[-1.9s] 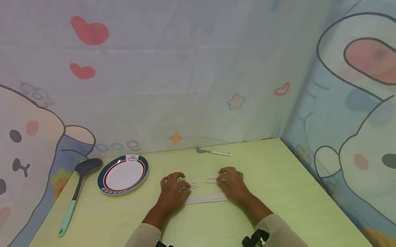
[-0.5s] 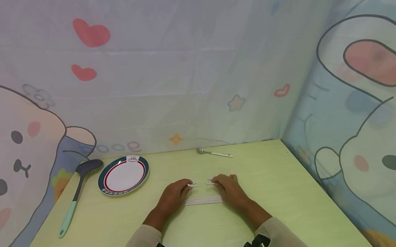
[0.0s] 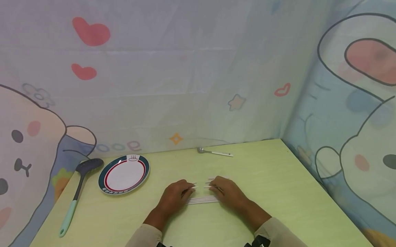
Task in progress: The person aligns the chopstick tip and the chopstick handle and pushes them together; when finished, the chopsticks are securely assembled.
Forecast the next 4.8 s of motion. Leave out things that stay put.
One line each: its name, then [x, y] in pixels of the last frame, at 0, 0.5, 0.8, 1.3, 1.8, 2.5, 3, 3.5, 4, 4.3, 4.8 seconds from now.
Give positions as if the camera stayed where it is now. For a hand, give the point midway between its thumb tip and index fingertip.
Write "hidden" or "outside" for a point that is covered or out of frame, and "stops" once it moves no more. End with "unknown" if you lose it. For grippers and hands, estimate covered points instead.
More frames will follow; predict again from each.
white chopstick handle: [191, 187] [194, 189] [194, 190] [195, 191] [196, 191] [197, 190] [196, 190] [196, 194] [196, 196] stops
white chopstick tip: [210, 187] [207, 189] [207, 189] [206, 190] [205, 190] [208, 189] [212, 188] [212, 193] stops

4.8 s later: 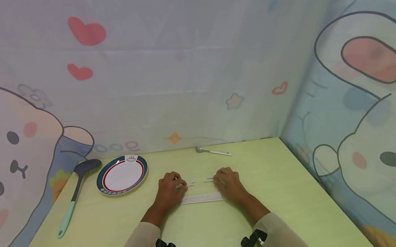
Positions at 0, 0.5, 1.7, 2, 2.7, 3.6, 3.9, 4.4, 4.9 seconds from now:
white chopstick handle: [187, 185] [186, 186] [190, 185] [192, 186] [193, 186] [196, 187] [196, 187] [196, 192] [196, 194]
white chopstick tip: [212, 181] [212, 181] [209, 184] [208, 184] [207, 185] [205, 186] [209, 185] [209, 191] [209, 192]
left hand: [186, 183] [186, 184] [189, 182] [190, 183] [191, 182] [194, 183] [195, 183] [194, 188] [194, 190]
right hand: [211, 178] [211, 178] [208, 180] [207, 180] [206, 181] [204, 183] [207, 182] [208, 186] [208, 187]

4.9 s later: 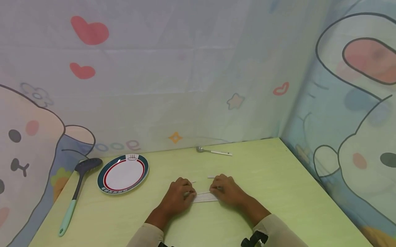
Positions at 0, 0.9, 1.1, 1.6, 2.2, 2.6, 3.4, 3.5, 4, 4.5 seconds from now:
white chopstick handle: hidden [186, 185] [185, 185] [186, 185] [186, 185] [186, 185] [191, 183] [192, 182] [195, 185] [196, 186]
white chopstick tip: hidden [215, 178] [216, 178] [216, 180] [216, 180] [215, 182] [211, 182] [209, 182] [207, 184] [206, 186]
left hand: [194, 189] [187, 182] [187, 182] [187, 182] [187, 182] [187, 183] [191, 180] [192, 180] [194, 183] [195, 184]
right hand: [208, 187] [213, 175] [214, 175] [214, 177] [214, 177] [215, 178] [210, 178] [208, 178] [205, 181] [203, 184]

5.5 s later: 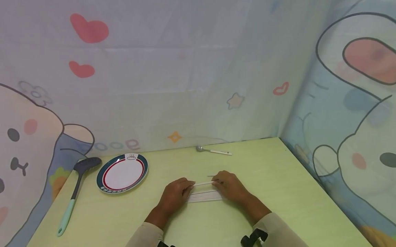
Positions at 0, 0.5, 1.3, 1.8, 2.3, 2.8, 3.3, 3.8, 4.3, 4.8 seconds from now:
white chopstick handle: [196, 184] [195, 190] [193, 193] [193, 193] [193, 193] [193, 193] [193, 193] hidden hidden hidden
white chopstick tip: [210, 182] [211, 187] [213, 190] [213, 190] [213, 190] [213, 190] [213, 190] hidden hidden hidden
right hand: [210, 179] [211, 183] [212, 179] [213, 171] [215, 173] [215, 173] [211, 173] [207, 176] stops

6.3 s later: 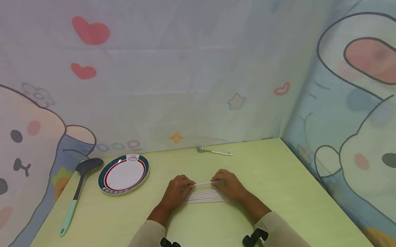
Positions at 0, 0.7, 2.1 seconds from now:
left hand: [193, 181] [194, 185] [198, 191]
right hand: [210, 179] [211, 183] [208, 191]

